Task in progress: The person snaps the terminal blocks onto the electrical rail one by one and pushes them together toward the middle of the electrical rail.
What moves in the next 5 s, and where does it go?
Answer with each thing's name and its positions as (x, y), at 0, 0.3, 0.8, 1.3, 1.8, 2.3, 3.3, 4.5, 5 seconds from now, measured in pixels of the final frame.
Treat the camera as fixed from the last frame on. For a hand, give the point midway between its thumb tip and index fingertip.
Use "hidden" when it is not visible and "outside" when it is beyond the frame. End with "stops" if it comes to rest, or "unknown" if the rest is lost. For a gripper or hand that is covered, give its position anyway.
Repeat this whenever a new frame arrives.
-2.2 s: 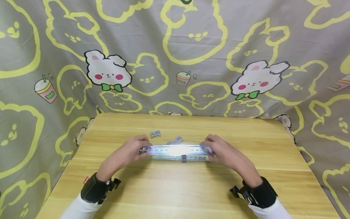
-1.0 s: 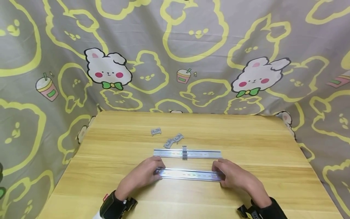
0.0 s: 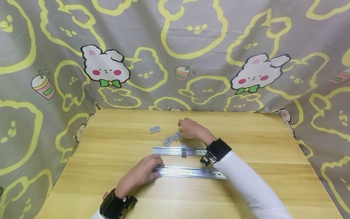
small gray terminal block: (176, 136) (175, 137) (182, 134) (189, 130) (196, 127) (217, 148) (229, 171) (227, 172) (223, 170)
right hand: (180, 131) (176, 136) (178, 137) (180, 133) (196, 127) (218, 148) (231, 173) (229, 176) (224, 173)

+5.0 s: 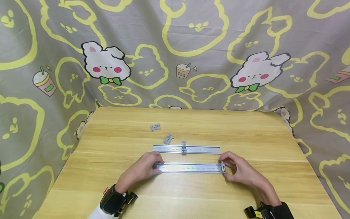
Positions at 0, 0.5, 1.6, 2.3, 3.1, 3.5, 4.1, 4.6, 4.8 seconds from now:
small gray terminal block: (223, 168) (217, 168) (194, 167) (185, 167) stops
right hand: (224, 170) (218, 170) (194, 170) (184, 168) (183, 167) (184, 155) (167, 136) (165, 141) (165, 140)

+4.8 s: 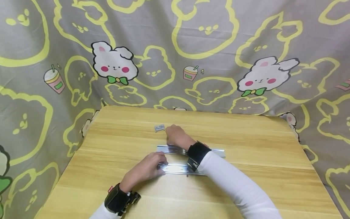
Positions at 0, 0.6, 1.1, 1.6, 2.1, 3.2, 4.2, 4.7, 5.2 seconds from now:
small gray terminal block: (171, 134) (170, 128) (194, 142) (222, 161) (232, 169) (231, 171) (230, 170) (221, 169) (214, 169)
right hand: (169, 141) (167, 130) (193, 145) (223, 163) (234, 170) (233, 173) (233, 173) (224, 172) (215, 171)

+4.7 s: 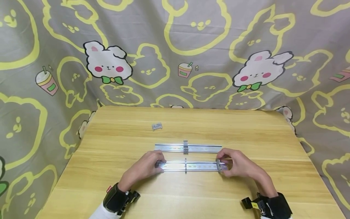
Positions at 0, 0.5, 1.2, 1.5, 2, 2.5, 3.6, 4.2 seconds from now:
small gray terminal block: (219, 165) (212, 166) (199, 166) (195, 166) (190, 166) stops
right hand: (221, 168) (213, 167) (200, 167) (195, 167) (191, 167) (189, 167) (188, 165) (174, 127)

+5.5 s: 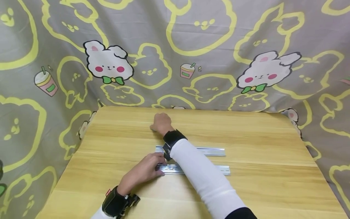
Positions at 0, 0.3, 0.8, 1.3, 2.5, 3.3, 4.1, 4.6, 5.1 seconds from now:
small gray terminal block: hidden hidden hidden (180, 127) (226, 163) (232, 169) (231, 170) (231, 170) (222, 169)
right hand: (154, 127) (156, 128) (160, 125) (176, 127) (227, 163) (234, 172) (232, 172) (232, 173) (224, 172)

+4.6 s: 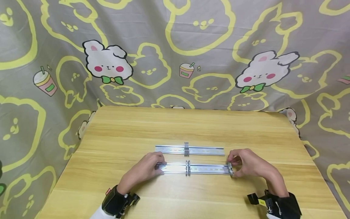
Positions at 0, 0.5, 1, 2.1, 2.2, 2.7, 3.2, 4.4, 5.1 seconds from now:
small gray terminal block: (230, 169) (221, 168) (215, 168) (197, 168) (196, 168) (191, 168) stops
right hand: (231, 172) (223, 171) (217, 171) (197, 170) (196, 170) (192, 169) (190, 169) (184, 169) (185, 168)

